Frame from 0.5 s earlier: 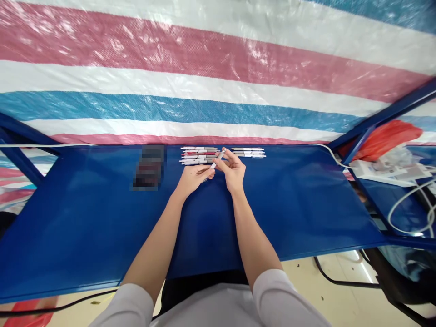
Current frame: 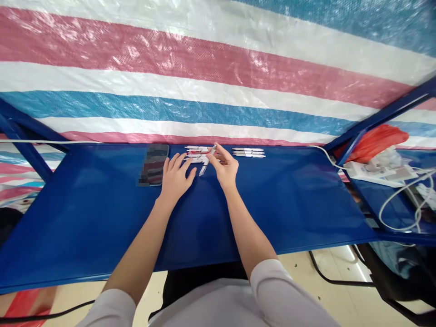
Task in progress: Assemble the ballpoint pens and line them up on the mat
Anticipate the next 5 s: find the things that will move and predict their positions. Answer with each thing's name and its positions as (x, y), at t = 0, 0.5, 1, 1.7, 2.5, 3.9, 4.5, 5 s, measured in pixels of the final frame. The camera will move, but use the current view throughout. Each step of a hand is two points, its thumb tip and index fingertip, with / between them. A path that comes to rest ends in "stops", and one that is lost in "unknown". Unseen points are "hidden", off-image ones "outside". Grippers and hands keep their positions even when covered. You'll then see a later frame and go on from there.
white ballpoint pen with gray grip: (208, 160) (200, 154) (204, 154) (218, 165) (215, 164) (215, 163) (215, 165) (215, 168)
left hand: (194, 168)/(193, 159) (190, 168)/(190, 157) (200, 167)/(203, 156) (217, 169)/(219, 165) (216, 167)/(217, 167) (215, 168)/(216, 164) (215, 167)/(215, 168) (217, 172)/(218, 173)
right hand: (208, 155)/(213, 144) (200, 148)/(206, 138) (206, 148)/(212, 138) (226, 153)/(228, 150) (222, 154)/(222, 150) stops

